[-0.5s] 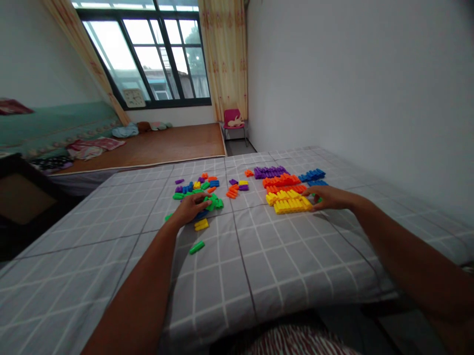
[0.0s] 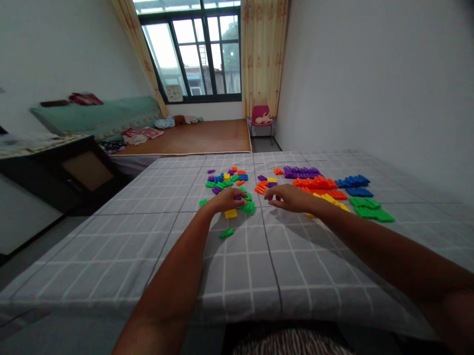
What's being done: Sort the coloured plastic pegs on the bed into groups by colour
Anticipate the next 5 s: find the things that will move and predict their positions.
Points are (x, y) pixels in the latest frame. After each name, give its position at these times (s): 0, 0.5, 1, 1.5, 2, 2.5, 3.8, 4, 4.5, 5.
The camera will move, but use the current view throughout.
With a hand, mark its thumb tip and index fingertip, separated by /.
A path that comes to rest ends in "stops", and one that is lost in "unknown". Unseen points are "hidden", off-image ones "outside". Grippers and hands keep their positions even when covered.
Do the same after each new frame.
green plastic peg block: (249, 208) (250, 211) (387, 180) (396, 206) (390, 205) hidden hidden hidden hidden hidden
left hand: (247, 202)/(247, 198) (204, 188)/(205, 186) (206, 188)/(205, 188) (205, 188)/(204, 188) (204, 189)/(205, 188) (206, 189)/(207, 189) stops
right hand: (271, 203)/(266, 201) (251, 218)/(245, 210) (372, 190)/(373, 182) (393, 216)/(377, 202) (383, 214)/(377, 205) (275, 198)/(273, 200) (266, 191)/(259, 191) (253, 195)/(247, 194) (221, 197)/(214, 193) (235, 194)/(227, 188)

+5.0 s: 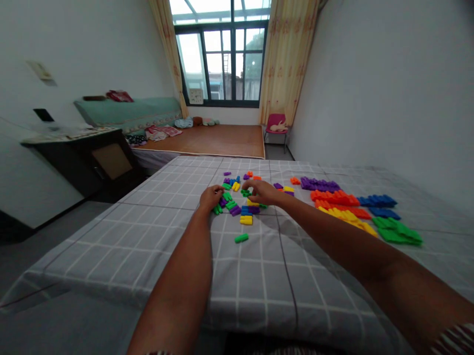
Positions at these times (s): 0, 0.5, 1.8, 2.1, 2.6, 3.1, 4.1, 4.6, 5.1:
green plastic peg block: (246, 192) hidden (409, 211) (400, 218) (409, 212) (399, 222) (403, 225) (415, 234) hidden
right hand: (251, 199)/(243, 192) (277, 200)/(273, 196) (409, 215)/(409, 212) (406, 225)/(398, 217) (407, 219)/(406, 213) (405, 220)/(400, 222) (413, 233)/(397, 222) (427, 242)/(407, 223) (283, 213)/(276, 211)

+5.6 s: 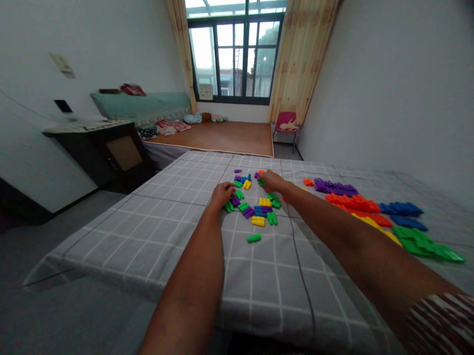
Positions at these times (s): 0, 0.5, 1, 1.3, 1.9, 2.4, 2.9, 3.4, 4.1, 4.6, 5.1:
green plastic peg block: (261, 182) (343, 195) (445, 231) (430, 233) hidden hidden hidden hidden hidden hidden hidden
green plastic peg block: (276, 203) (276, 203) (276, 203) (276, 203) (276, 203) (277, 200) (281, 206) (415, 207) (451, 247) hidden hidden
right hand: (265, 187)/(259, 182) (341, 200)/(342, 195) (443, 228)/(449, 230) (432, 230)/(432, 232) (328, 198)/(321, 199) (279, 206)/(273, 204) (279, 212)/(276, 203) (399, 210)/(393, 205) (454, 244)/(439, 238) (332, 212)/(326, 211) (424, 229)/(427, 233)

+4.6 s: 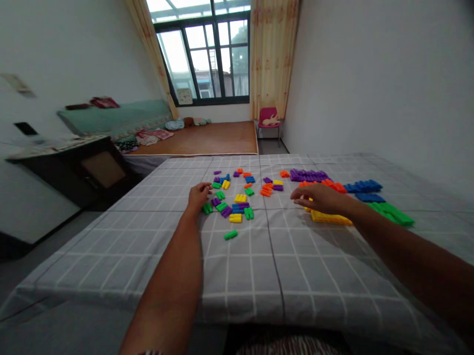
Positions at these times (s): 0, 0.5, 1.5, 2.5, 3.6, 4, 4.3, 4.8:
green plastic peg block: (216, 185) (216, 185) (216, 185) (212, 187) (252, 199) (268, 204) (270, 208) (274, 214)
green plastic peg block: (220, 195) (220, 195) (220, 195) (220, 195) (222, 195) (230, 198) stops
left hand: (208, 188)/(211, 185) (209, 189)/(211, 186) (210, 191)/(212, 188) (203, 188)/(207, 184) (224, 199)/(225, 191) (230, 197)/(230, 192) (230, 200)/(231, 194) (232, 201)/(232, 194)
right hand: (296, 200)/(293, 200) (376, 202)/(380, 205) (370, 219)/(368, 205) (213, 191)/(210, 190) (248, 192)/(248, 192) (267, 214)/(263, 207) (268, 216)/(265, 209) (278, 225)/(267, 210)

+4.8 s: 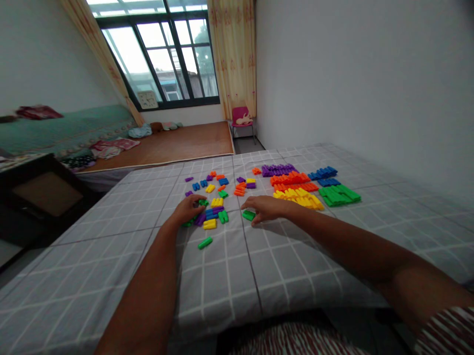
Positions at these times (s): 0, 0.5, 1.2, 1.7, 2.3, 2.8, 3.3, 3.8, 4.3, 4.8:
green plastic peg block: (249, 214) (288, 192) (345, 189) hidden hidden hidden hidden hidden hidden hidden
green plastic peg block: (202, 203) (202, 202) (202, 199) (216, 197) (290, 178) (332, 187) hidden hidden hidden hidden
green plastic peg block: (194, 215) (194, 215) (194, 215) (194, 215) (194, 215) (194, 215) (194, 215) (209, 198) (212, 199) (256, 192)
green plastic peg block: (183, 223) (183, 223) (183, 223) (183, 223) (183, 223) (183, 223) (183, 223) (183, 223) (183, 223) (195, 218)
left hand: (206, 208)/(207, 200) (206, 206)/(206, 199) (205, 204)/(206, 196) (215, 205)/(214, 194) (212, 198)/(210, 191) (198, 195)/(197, 192) (185, 203)/(188, 201) (187, 202)/(190, 200) (188, 201)/(191, 199) (195, 223)/(193, 218)
right hand: (253, 224)/(242, 211) (289, 200)/(288, 190) (341, 193)/(339, 183) (229, 204)/(223, 195) (295, 185)/(288, 176) (336, 191)/(325, 185) (249, 215)/(241, 212) (213, 206)/(209, 207) (211, 203)/(209, 197) (258, 198)/(250, 188)

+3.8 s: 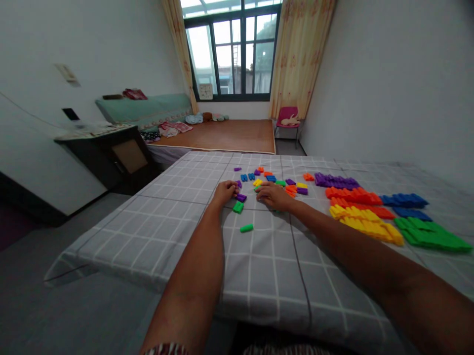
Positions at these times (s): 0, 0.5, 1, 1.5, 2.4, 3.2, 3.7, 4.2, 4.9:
green plastic peg block: (258, 189) (258, 192) (313, 197) (455, 225) hidden hidden hidden hidden hidden
green plastic peg block: (238, 207) (238, 207) (245, 204) (260, 192) (282, 200) (330, 187) (430, 211) (435, 219) hidden
left hand: (236, 187)/(238, 186) (238, 187)/(240, 186) (243, 209)/(240, 204) (264, 198)/(258, 195) (282, 210)/(276, 198) (271, 185)/(267, 183) (252, 182)/(248, 181) (249, 182)/(245, 181) (251, 191)/(250, 191)
right hand: (261, 198)/(255, 198) (257, 195)/(256, 189) (314, 204)/(306, 191) (460, 232)/(438, 219) (293, 212)/(284, 196) (334, 197)/(320, 183) (437, 222)/(411, 205) (441, 219)/(423, 213) (291, 186)/(283, 184)

